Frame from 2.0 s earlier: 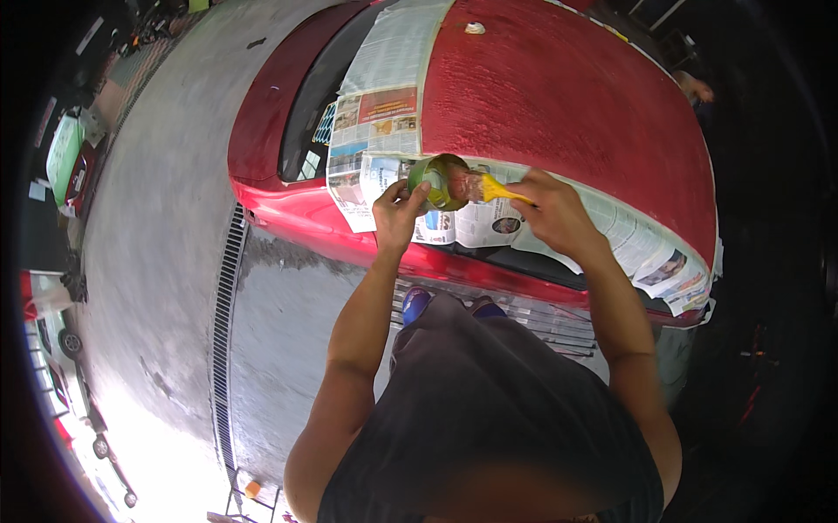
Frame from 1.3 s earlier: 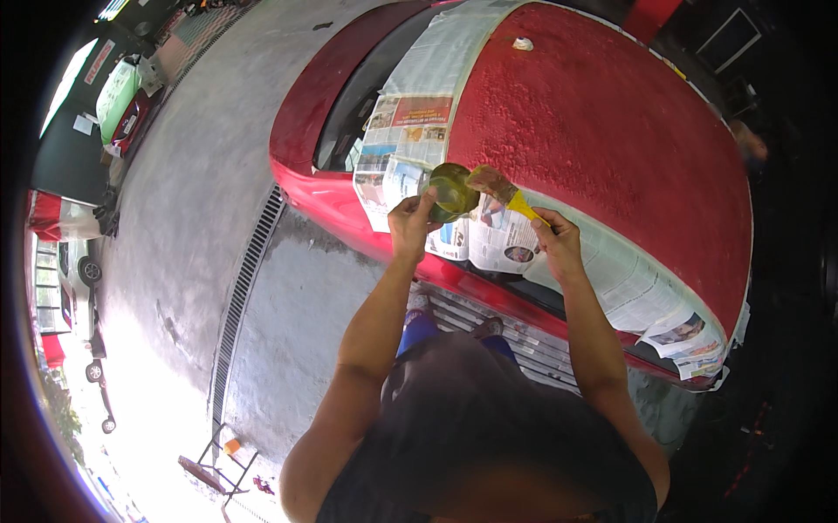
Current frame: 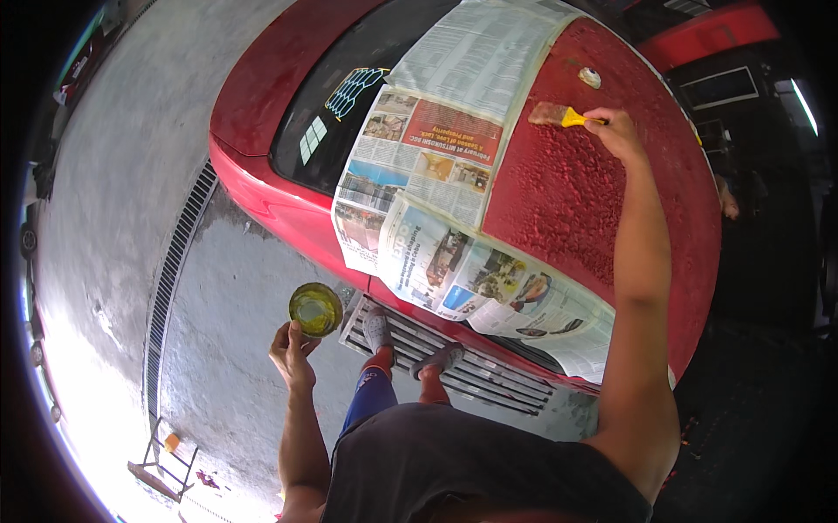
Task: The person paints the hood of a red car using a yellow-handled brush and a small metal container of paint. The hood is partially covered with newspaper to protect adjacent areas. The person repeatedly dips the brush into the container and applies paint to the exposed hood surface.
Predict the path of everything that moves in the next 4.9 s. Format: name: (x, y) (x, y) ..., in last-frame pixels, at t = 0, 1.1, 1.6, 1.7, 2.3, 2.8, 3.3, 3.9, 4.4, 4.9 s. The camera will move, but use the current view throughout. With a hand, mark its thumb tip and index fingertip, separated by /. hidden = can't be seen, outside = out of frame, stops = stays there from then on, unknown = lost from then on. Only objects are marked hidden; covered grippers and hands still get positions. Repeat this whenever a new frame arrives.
small green metal can: (316, 310) (326, 307) (325, 307) (326, 309) (322, 310) (321, 311) (322, 307) (322, 309) (327, 310) (335, 312)
yellow-handled paintbrush: (567, 116) (560, 111) (551, 117) (548, 116) (537, 141) (534, 142) (542, 131) (540, 116) (536, 187) (509, 189)
left hand: (291, 322)/(299, 322) (304, 320)/(311, 320) (300, 321)/(310, 321) (302, 322)/(310, 322) (296, 324)/(307, 322) (297, 324)/(307, 323) (297, 321)/(307, 320) (298, 324)/(309, 322) (302, 325)/(314, 322) (310, 326)/(321, 323)
right hand: (589, 121)/(586, 113) (579, 114)/(581, 110) (575, 123)/(573, 120) (570, 120)/(569, 118) (565, 159)/(552, 148) (562, 156)/(549, 145) (559, 139)/(558, 129) (559, 132)/(554, 119) (555, 183)/(550, 175) (522, 195)/(522, 183)

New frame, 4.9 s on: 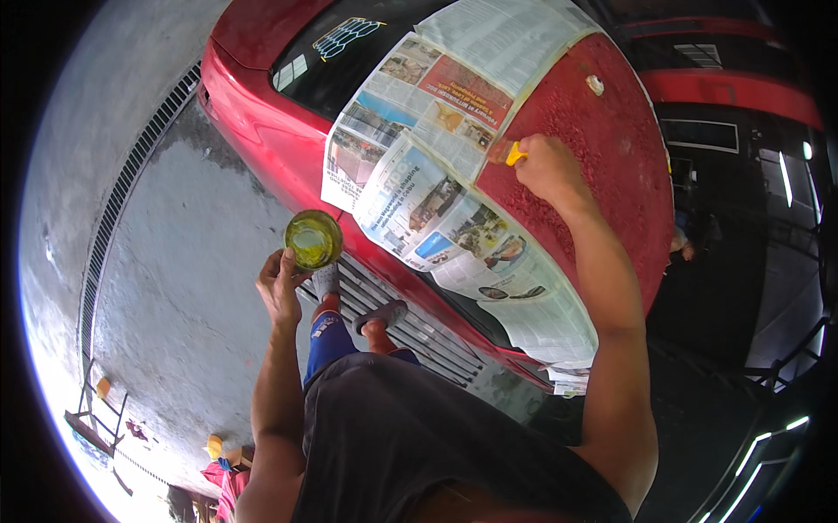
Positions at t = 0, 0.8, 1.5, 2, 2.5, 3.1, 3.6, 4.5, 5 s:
small green metal can: (313, 239) (312, 230) (295, 230) (238, 292) (225, 439) (251, 469) (250, 474) (149, 361) (145, 366)
yellow-handled paintbrush: (513, 153) (544, 127) (564, 180) (607, 205) (608, 211) (562, 141) (207, 109) (172, 219) (124, 212)
left hand: (286, 250)/(293, 250) (282, 242)/(291, 241) (261, 242)/(276, 240) (211, 319)/(224, 299) (232, 475)/(223, 448) (266, 494)/(258, 473) (266, 493)/(259, 476) (156, 380)/(158, 366) (142, 381)/(146, 373)
right hand: (525, 161)/(525, 151) (553, 147)/(555, 139) (569, 200)/(574, 192) (596, 224)/(590, 225) (587, 216)/(584, 214) (526, 161)/(532, 156) (206, 172)/(238, 129) (185, 232)/(185, 224) (132, 218)/(134, 213)

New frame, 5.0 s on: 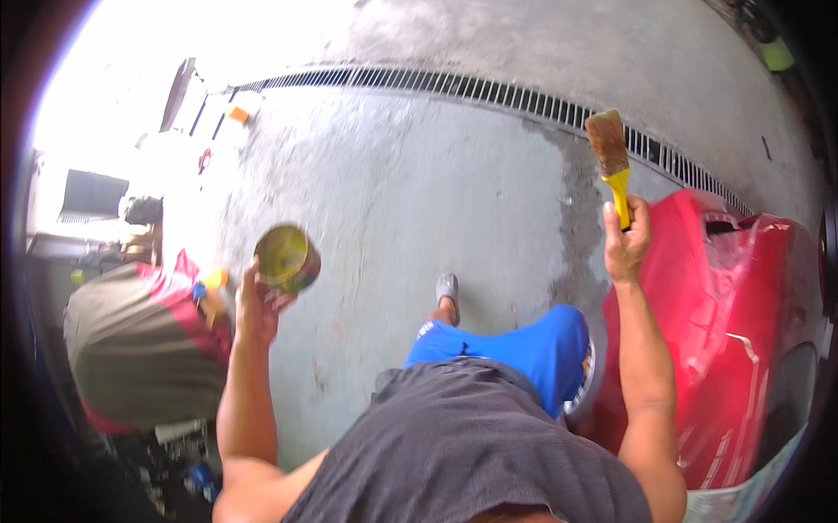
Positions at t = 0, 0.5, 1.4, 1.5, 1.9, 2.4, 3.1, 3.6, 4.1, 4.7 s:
small green metal can: (287, 259) (384, 64) outside (658, 5) (713, 38) (786, 113) (818, 220) (820, 328) (805, 376) hidden
yellow-handled paintbrush: (614, 170) (603, 136) (719, 138) (728, 136) (779, 152) (803, 191) (820, 294) (809, 360) (788, 419) hidden
left hand: (254, 262)/(275, 258) (363, 58)/(370, 66) outside outside (710, 25)/(705, 32) (787, 102)/(782, 107) (822, 212)/(816, 214) unknown
right hand: (612, 198)/(619, 200) (595, 147)/(597, 153) (707, 132)/(706, 135) (718, 131)/(718, 134) (771, 146)/(771, 150) (798, 183)/(797, 185) (819, 285)/(817, 288) (811, 350)/(809, 351) (792, 409)/(790, 410) unknown

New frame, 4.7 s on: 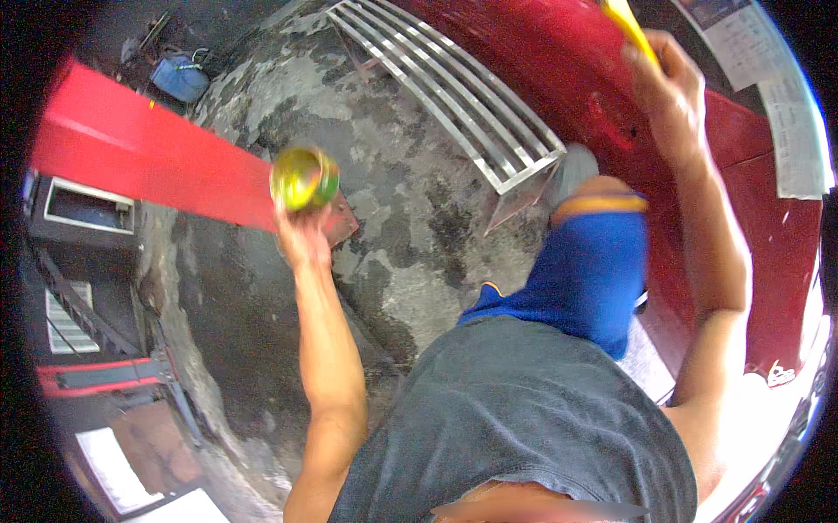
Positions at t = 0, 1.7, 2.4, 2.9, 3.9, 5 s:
small green metal can: (305, 180) outside hidden hidden hidden hidden
left hand: (277, 194)/(290, 179) outside unknown

